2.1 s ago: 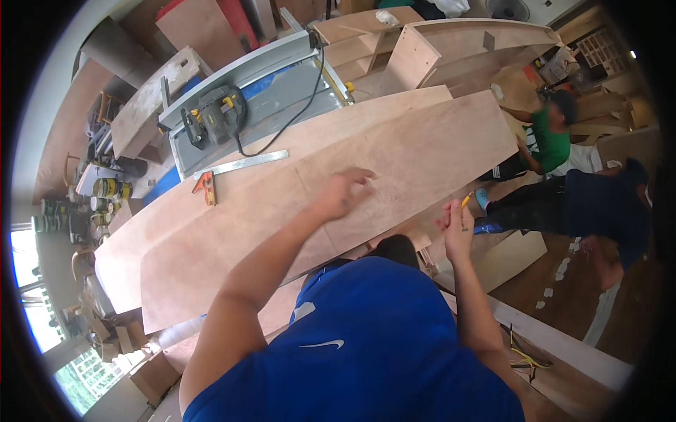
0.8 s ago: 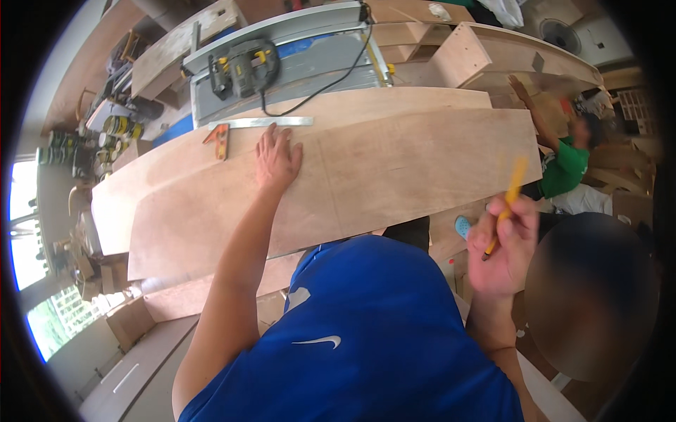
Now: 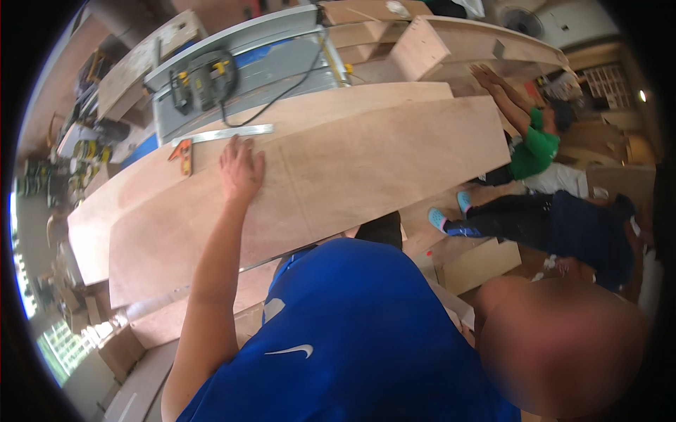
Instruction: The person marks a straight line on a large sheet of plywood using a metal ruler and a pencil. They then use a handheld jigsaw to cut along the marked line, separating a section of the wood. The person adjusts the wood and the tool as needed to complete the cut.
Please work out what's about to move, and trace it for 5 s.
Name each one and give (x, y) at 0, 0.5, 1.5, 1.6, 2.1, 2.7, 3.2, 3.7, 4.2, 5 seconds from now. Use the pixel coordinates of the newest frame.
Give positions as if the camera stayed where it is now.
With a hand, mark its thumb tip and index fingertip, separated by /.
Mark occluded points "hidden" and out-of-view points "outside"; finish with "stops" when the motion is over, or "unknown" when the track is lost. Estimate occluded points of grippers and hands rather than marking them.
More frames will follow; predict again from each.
marked plywood panel with angled end: (308, 184) (308, 184) (300, 193) (306, 188) (335, 171) stops
gray and yellow corded jigsaw: (205, 80) (205, 80) (205, 80) (205, 80) (205, 79) (186, 59) (542, 43) (525, 215) (479, 268) (474, 258)
left hand: (261, 154)/(250, 140) (256, 157)/(246, 143) (157, 259)/(149, 285) (156, 252)/(135, 270) (247, 74)/(229, 68) (185, 64)/(156, 58) (463, 56)/outside (508, 267)/(538, 238) (336, 96)/(336, 91) (385, 86)/(366, 90)

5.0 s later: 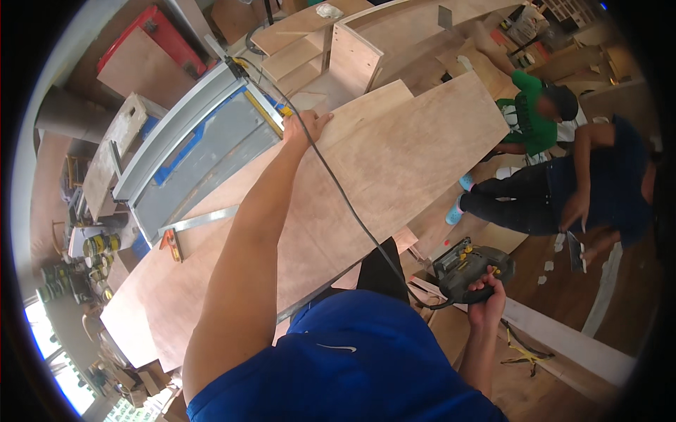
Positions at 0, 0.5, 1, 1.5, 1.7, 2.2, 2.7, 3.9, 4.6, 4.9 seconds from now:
marked plywood panel with angled end: (338, 200) (338, 200) (320, 212) (337, 227) (344, 222) (346, 203) stops
gray and yellow corded jigsaw: (472, 272) (469, 259) (472, 273) (445, 298) (442, 293) (436, 292) (436, 288) (443, 297) (446, 301) (439, 302)
left hand: (330, 115)/(314, 125) (341, 99)/(329, 88) (320, 186)/(293, 157) (339, 215)/(310, 182) (344, 217)/(315, 182) (334, 132)/(322, 113) (336, 114)/(314, 121) (307, 150)/(302, 137) (275, 83)/(265, 86) (250, 68)/(255, 76)
right hand: (493, 275)/(490, 266) (484, 262)/(482, 250) (483, 288)/(482, 267) (455, 305)/(455, 294) (448, 302)/(450, 291) (440, 298)/(443, 288) (444, 295)/(445, 288) (456, 301)/(452, 302) stops

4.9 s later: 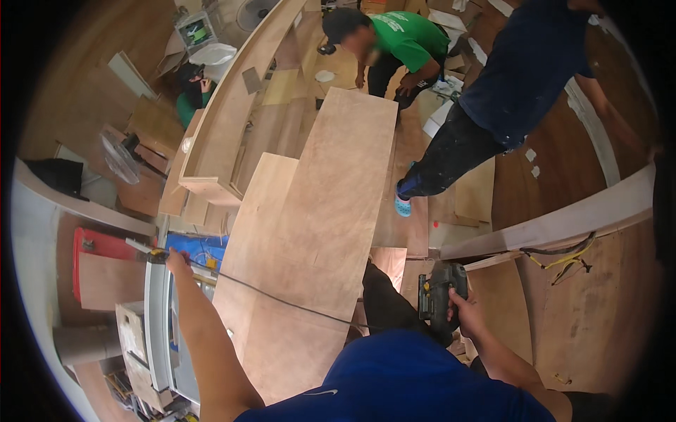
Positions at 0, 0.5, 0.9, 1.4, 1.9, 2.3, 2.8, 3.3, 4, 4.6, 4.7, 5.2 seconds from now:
gray and yellow corded jigsaw: (443, 299) (444, 305) (443, 304) (443, 302) (438, 293) (433, 296) (446, 304) (435, 312) (400, 299) (429, 304) (437, 302) (472, 295)
left hand: (170, 245)/(178, 247) (177, 252)/(177, 250) (168, 247)/(170, 247) (165, 243)/(168, 245) (151, 217)/(152, 214) (150, 177)/(155, 178) (245, 265)/(242, 268) (259, 285)/(258, 287) (260, 285)/(259, 292) (270, 276)/(266, 281) (269, 271)/(262, 271) (176, 226)/(186, 226)
right hand: (451, 290)/(452, 296) (453, 293)/(453, 297) (450, 292)/(451, 295) (452, 286)/(452, 292) (444, 281)/(443, 287) (434, 285)/(434, 291) (453, 291)/(452, 295) (435, 301)/(435, 304) (391, 307)/(398, 297) (430, 295)/(433, 293) (443, 291)/(447, 292) (471, 285)/(473, 289)

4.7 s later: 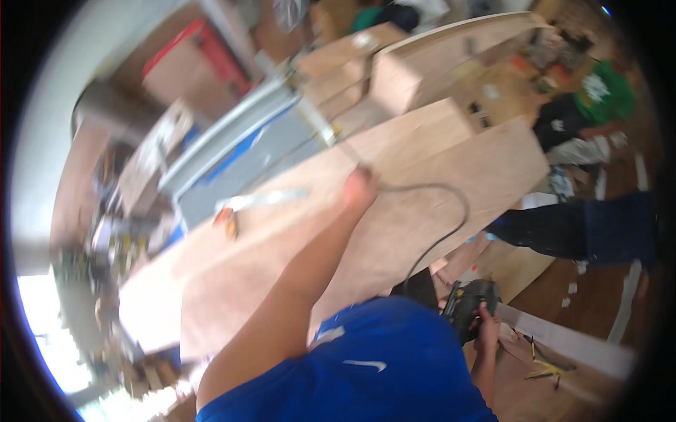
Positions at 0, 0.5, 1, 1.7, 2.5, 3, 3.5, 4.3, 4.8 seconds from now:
gray and yellow corded jigsaw: (470, 308) (486, 327) (465, 318) (467, 321) (454, 321) (460, 327) (454, 333) (447, 281) (449, 266)
left hand: (375, 176)/(365, 172) (347, 74)/(351, 83) (216, 56)/(224, 53) (334, 218)/(330, 211) (336, 211)/(330, 198) (336, 211)/(329, 197) (336, 213)/(330, 199) (346, 209)/(334, 199) (287, 259)/(269, 244)
right hand: (482, 302)/(481, 307) (493, 318)/(490, 323) (476, 310)/(473, 314) (468, 308)/(468, 311) (449, 319)/(459, 314) (466, 314)/(465, 320) (462, 327)/(461, 331) (446, 288)/(450, 288) (450, 285)/(454, 283)

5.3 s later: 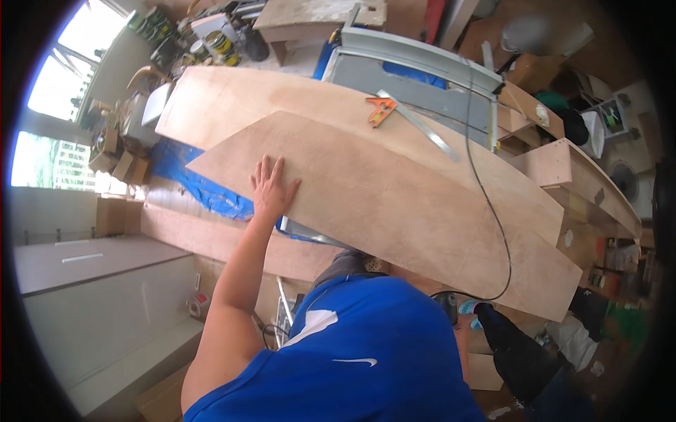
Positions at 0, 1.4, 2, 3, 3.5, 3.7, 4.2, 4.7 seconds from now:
marked plywood panel with angled end: (401, 206) (401, 206) (405, 210) (387, 203) stops
gray and yellow corded jigsaw: (447, 309) (397, 314) (384, 306) (374, 313) (351, 299) (322, 299) (287, 281) (251, 275)
combination square with orange head: (402, 117) (402, 117) (402, 117) (362, 94) (280, 98) (277, 98) (233, 30) (314, 59)
left hand: (299, 179)/(281, 157) (297, 160)/(283, 130) (232, 141)/(217, 137) (352, 93)/(327, 68) (274, 96)/(275, 96) (267, 100)/(272, 98) (241, 37)/(247, 31) (311, 62)/(319, 62)
right hand: (442, 318)/(445, 315) (394, 318)/(398, 320) (378, 307)/(386, 306) (371, 311)/(376, 312) (352, 296)/(355, 301) (327, 296)/(328, 301) (288, 277)/(291, 281) (260, 270)/(265, 274)

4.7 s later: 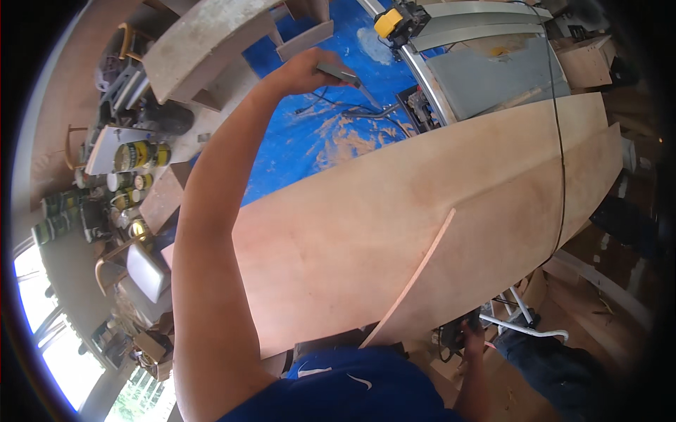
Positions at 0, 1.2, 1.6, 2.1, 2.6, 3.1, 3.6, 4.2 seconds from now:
marked plywood panel with angled end: (518, 227) (518, 227) (518, 227) (518, 227) (525, 241) (429, 318) (440, 283) (455, 303)
gray and yellow corded jigsaw: (458, 332) (435, 350) (437, 334) (456, 317) (469, 331) (471, 325) (495, 321) (506, 310)
left hand: (342, 85)/(353, 77) (399, 106)/(402, 101) (373, 105)/(382, 85) (358, 296)/(336, 287) (373, 310)/(354, 307) (253, 373)/(254, 379) (289, 396)/(293, 391) (378, 320)/(365, 321)
right hand: (463, 322)/(465, 319) (435, 349)/(442, 343) (434, 338)/(439, 333) (455, 320)/(459, 314) (469, 331)/(473, 325) (475, 321)/(477, 320) (496, 320)/(500, 315) (508, 314)/(512, 305)

